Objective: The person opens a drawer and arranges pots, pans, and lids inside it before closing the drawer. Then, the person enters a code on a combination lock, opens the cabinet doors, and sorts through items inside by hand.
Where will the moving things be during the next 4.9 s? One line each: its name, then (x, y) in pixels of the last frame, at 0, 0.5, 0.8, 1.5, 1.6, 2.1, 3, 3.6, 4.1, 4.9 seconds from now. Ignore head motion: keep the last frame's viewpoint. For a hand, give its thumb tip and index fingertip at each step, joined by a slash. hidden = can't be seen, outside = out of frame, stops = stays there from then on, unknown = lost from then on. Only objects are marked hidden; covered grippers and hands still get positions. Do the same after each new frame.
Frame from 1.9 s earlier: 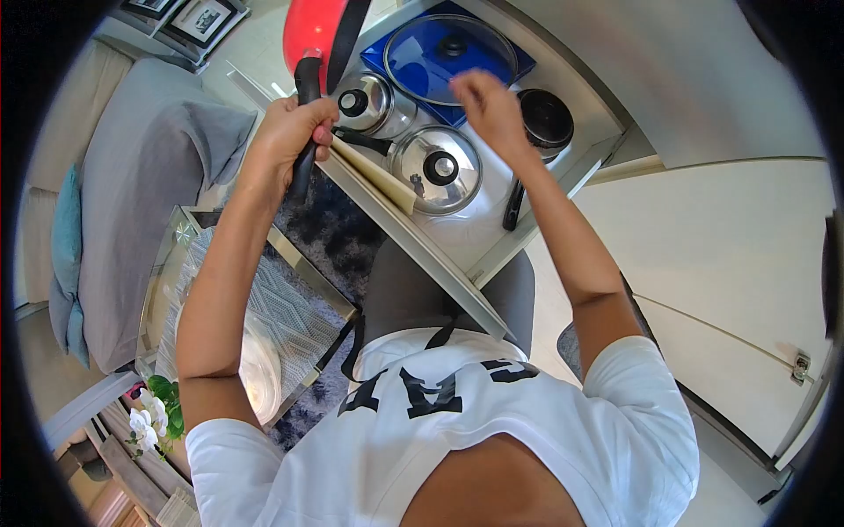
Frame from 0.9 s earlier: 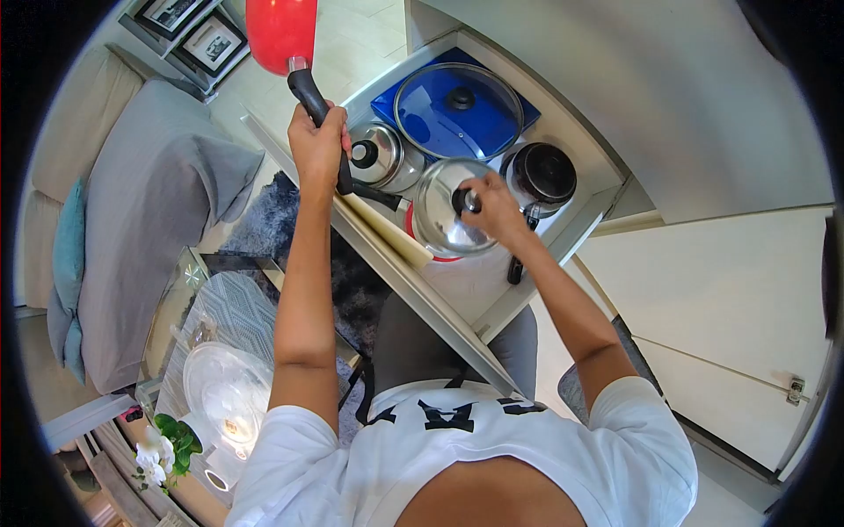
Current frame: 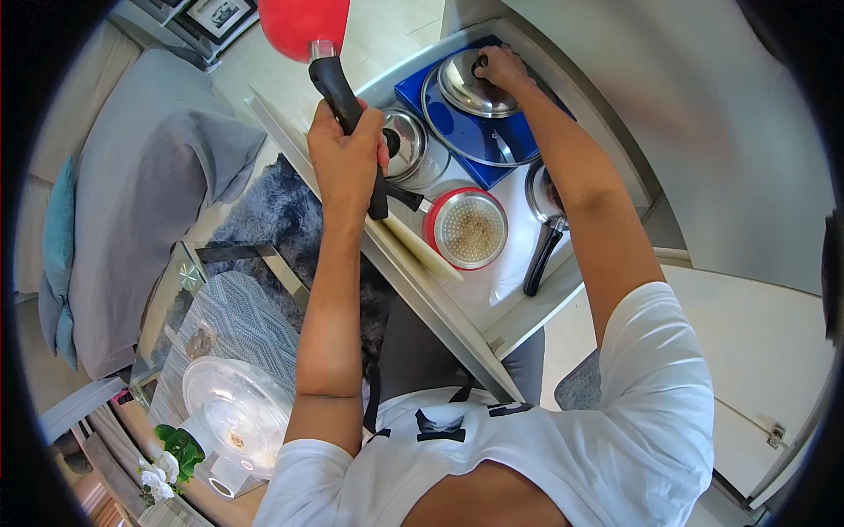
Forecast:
large red pan with black handle: (305, 24) (315, 35) (312, 38) (316, 36) (318, 32) (318, 36) outside outside (370, 8) (362, 18)
small red saucepan: (467, 228) (467, 228) (467, 228) (467, 228) (476, 227) (502, 261) (515, 287) (536, 267) (535, 274) (460, 232)
cream cutting board: (411, 241) (411, 241) (411, 241) (411, 241) (411, 241) (417, 224) (393, 235) stops
left hand: (378, 108)/(370, 106) (385, 108)/(374, 107) (383, 109)/(373, 107) (385, 108)/(375, 109) (386, 109)/(376, 110) (386, 108)/(378, 113) (390, 109)/(383, 112) (395, 111)/(388, 116) stops
right hand: (475, 68)/(481, 50) (475, 67)/(479, 48) (476, 70)/(480, 48) (401, 178)/(401, 169) (401, 194)/(401, 179) (432, 205)/(425, 169) (437, 237)/(421, 204) (460, 249)/(439, 224) (488, 239)/(497, 210) (527, 245)/(523, 245)

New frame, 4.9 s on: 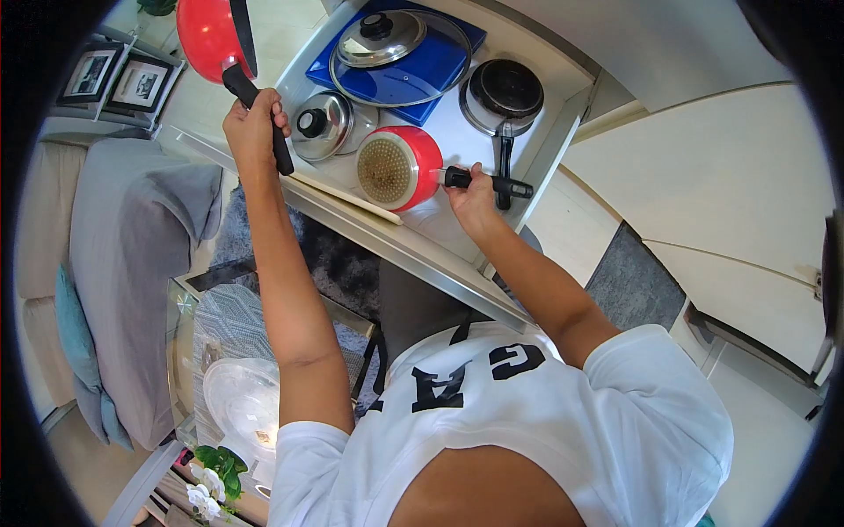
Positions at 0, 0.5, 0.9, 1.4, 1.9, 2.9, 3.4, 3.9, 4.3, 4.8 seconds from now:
large red pan with black handle: (215, 37) (217, 39) (216, 30) (226, 16) (227, 11) (231, 37) (230, 26) (229, 25) (228, 29) (232, 18)
steel lid with black knob: (381, 38) (381, 38) (381, 38) (381, 38) (381, 38) (405, 38) (508, 80) (505, 87) (498, 87) (513, 69)
right hand: (476, 158)/(472, 160) (453, 190)/(441, 190) (444, 202)/(423, 201) (460, 193)/(450, 199) (406, 65)/(416, 79) (415, 26)/(406, 14) (514, 73)/(511, 55) (511, 83)/(510, 67) (508, 83)/(509, 67) (308, 120)/(297, 117)

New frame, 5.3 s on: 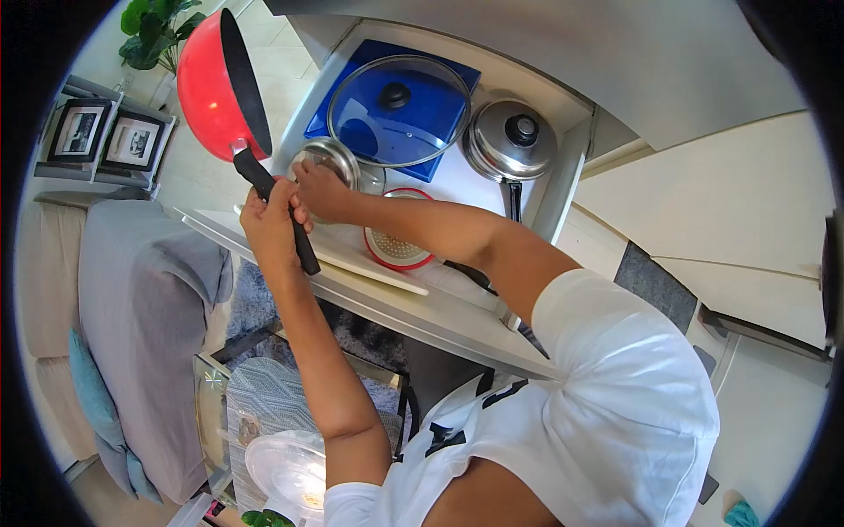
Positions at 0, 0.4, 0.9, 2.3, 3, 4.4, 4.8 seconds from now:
large red pan with black handle: (223, 88) (226, 93) (229, 94) (230, 96) (257, 81) (277, 130) (434, 150)
steel lid with black knob: (323, 171) (496, 124) (546, 119) (545, 132) stops
large glass lid: (398, 111) (398, 111) (398, 111) (398, 111) (400, 108) (545, 248) (653, 292)
left hand: (290, 175)/(286, 177) (289, 175)/(287, 181) (286, 174)/(287, 182) (294, 178)/(291, 184) (327, 194)/(321, 193) (360, 212)/(355, 222) (479, 271)/(470, 277)
right hand: (310, 198)/(308, 189) (503, 116)/(506, 90) (557, 103)/(560, 102) (530, 91)/(533, 87) (390, 92)/(395, 82) (577, 214)/(574, 186) (681, 275)/(686, 258)

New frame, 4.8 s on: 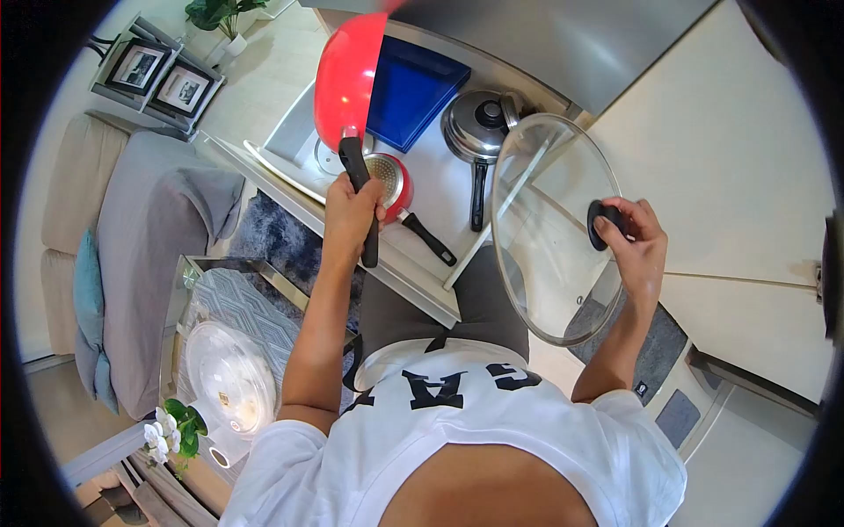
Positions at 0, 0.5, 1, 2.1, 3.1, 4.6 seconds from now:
large red pan with black handle: (350, 86) (343, 77) (373, 104) (473, 122) (468, 99) (484, 123)
steel lid with black knob: (514, 113) (514, 113) (514, 113) (514, 113) (514, 113) (538, 216)
large glass lid: (559, 229) (569, 258) (626, 271) (586, 295) (574, 301) (574, 301)
left hand: (378, 179)/(372, 184) (378, 198)/(369, 195) (372, 239)/(367, 233) (469, 221)/(461, 221) (466, 190)/(453, 189) (473, 208)/(460, 206)
right hand: (599, 218)/(605, 201) (610, 241)/(609, 228) (642, 257)/(621, 245) (603, 283)/(610, 285) (546, 141)/(544, 133) (548, 211)/(540, 188)

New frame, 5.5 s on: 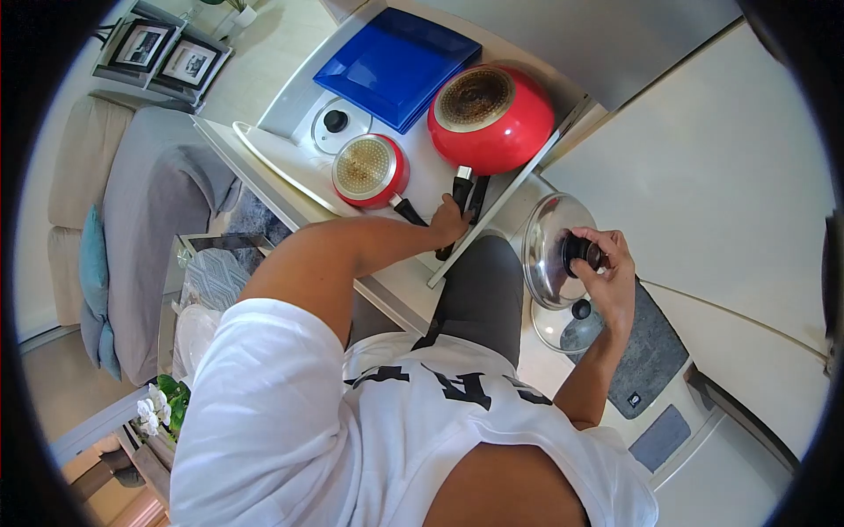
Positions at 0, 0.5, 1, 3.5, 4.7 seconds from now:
steel lid with black knob: (561, 252) (470, 191) (415, 182) (500, 168) (573, 234)
small glass lid: (342, 126) (342, 126) (344, 125) (378, 165) (378, 165)
left hand: (470, 209)/(449, 200) (366, 138)/(370, 131) (339, 119)/(336, 108) (345, 136)/(358, 124) (331, 118)/(330, 107)
right hand: (582, 261)/(581, 229) (489, 197)/(484, 160) (431, 190)/(424, 157) (518, 182)/(525, 148) (590, 250)/(603, 222)

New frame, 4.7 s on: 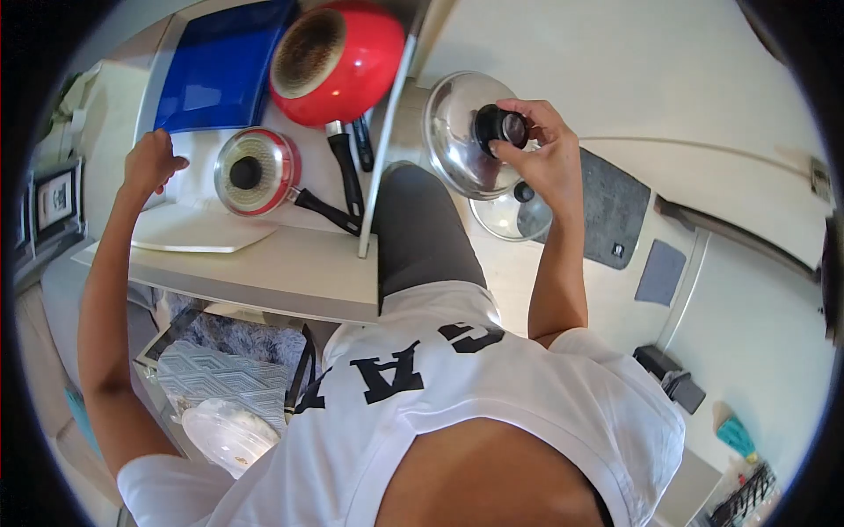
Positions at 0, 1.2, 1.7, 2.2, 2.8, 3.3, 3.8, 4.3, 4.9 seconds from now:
large red pan with black handle: (336, 63) (336, 63) (336, 63) (336, 63) (336, 63) (333, 61) (315, 42) (305, 45) (327, 51)
steel lid with black knob: (476, 134) (508, 237) (402, 178) (337, 143) (490, 134) (497, 127) (429, 97) (361, 57) (386, 47)
left hand: (176, 167)/(169, 157) (519, 251)/(510, 210) (378, 183)/(351, 147) (290, 147)/(276, 143) (357, 133)/(335, 132) (327, 123)/(327, 126) (302, 135)/(301, 120) (297, 141)/(297, 125) (333, 143)/(326, 132)
right hand: (504, 144)/(505, 108) (546, 183)/(553, 172) (510, 155)/(513, 147) (477, 161)/(466, 155) (521, 150)/(516, 152) (529, 155)/(525, 157) (455, 118)/(453, 125) (363, 67)/(364, 77) (331, 56)/(329, 50)

